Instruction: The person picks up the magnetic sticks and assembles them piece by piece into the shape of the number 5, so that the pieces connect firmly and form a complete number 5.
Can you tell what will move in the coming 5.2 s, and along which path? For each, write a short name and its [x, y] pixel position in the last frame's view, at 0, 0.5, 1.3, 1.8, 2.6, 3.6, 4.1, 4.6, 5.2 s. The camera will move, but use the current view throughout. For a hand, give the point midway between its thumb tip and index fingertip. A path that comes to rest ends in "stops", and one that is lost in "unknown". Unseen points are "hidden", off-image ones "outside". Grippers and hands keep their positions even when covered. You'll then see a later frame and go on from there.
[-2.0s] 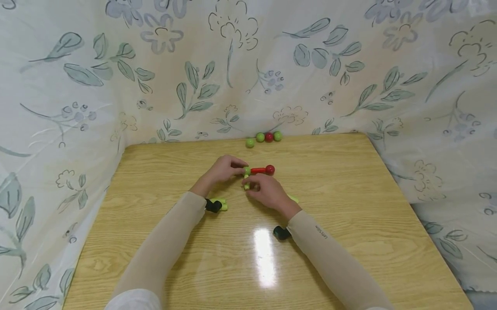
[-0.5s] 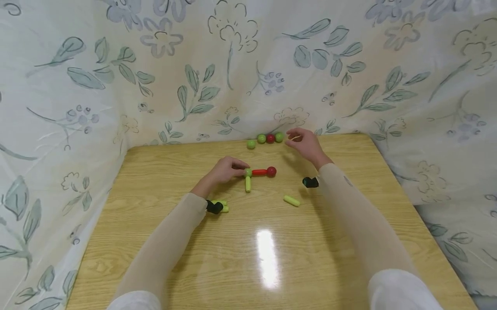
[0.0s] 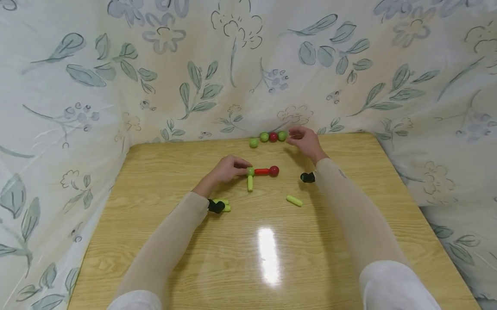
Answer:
green magnetic ball: [282, 136] [282, 136] [282, 136] [282, 135] [282, 136] [288, 139] [290, 142] [290, 146] [291, 152]
right hand: [290, 135] [289, 136] [285, 136] [285, 135] [285, 135] [291, 139] [293, 141] [294, 145] [294, 152]

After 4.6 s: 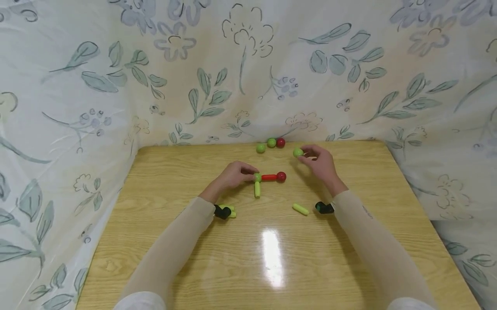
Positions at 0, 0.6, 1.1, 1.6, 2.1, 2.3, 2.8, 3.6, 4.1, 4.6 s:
green magnetic ball: [298, 153] [298, 160] [296, 166] [292, 172] [281, 179] [278, 183] [269, 195] [261, 201] [259, 202] [257, 201]
right hand: [302, 152] [302, 159] [300, 165] [295, 172] [284, 180] [281, 184] [272, 196] [264, 202] stops

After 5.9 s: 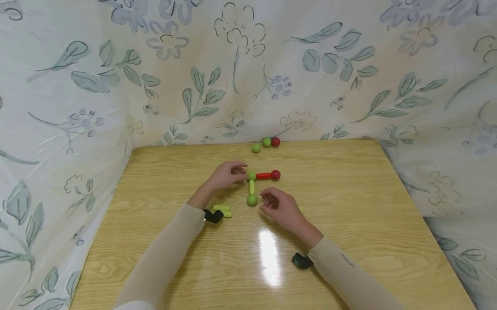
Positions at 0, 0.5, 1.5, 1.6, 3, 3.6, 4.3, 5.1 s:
yellow-green magnetic stick: hidden hidden [292, 206] [292, 206] [284, 199] [279, 196] [273, 195] [264, 198]
left hand: [249, 172] [248, 187] [253, 200] stops
right hand: [262, 202] [279, 194] [294, 205] [294, 206] [285, 201] [280, 196] [273, 196] [265, 198]

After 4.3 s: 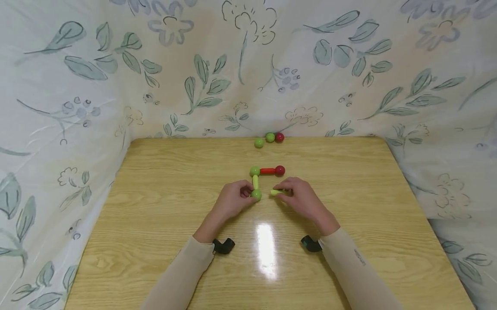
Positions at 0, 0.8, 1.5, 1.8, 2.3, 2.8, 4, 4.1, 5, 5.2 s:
right hand: [277, 193] [268, 195] [269, 196] [274, 192] [290, 177] [299, 156] [291, 133] [290, 134] [283, 137] [281, 137]

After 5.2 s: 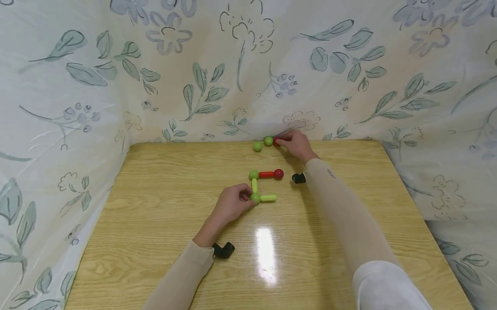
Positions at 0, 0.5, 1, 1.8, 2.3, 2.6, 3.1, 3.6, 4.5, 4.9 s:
red magnetic ball: [277, 141] [277, 141] [279, 142] [284, 147] [286, 151] [286, 155] [288, 158] [290, 165] [290, 177] [289, 182]
right hand: [279, 141] [280, 141] [282, 142] [287, 147] [289, 151] [290, 154] [291, 158] [294, 165] [294, 178] [292, 184]

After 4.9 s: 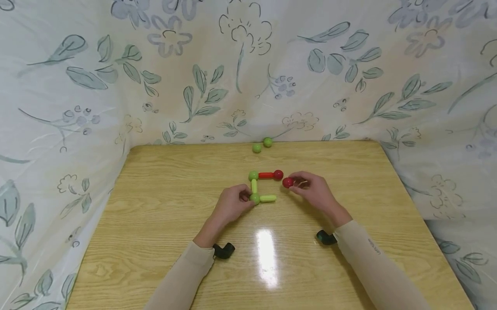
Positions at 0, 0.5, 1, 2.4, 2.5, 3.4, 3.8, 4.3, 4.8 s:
red magnetic ball: [288, 183] [286, 190] [283, 197] stops
left hand: [256, 200] [256, 200] [255, 200] [256, 199] [256, 199] [236, 191] [227, 205] stops
right hand: [291, 184] [290, 192] [286, 198] stops

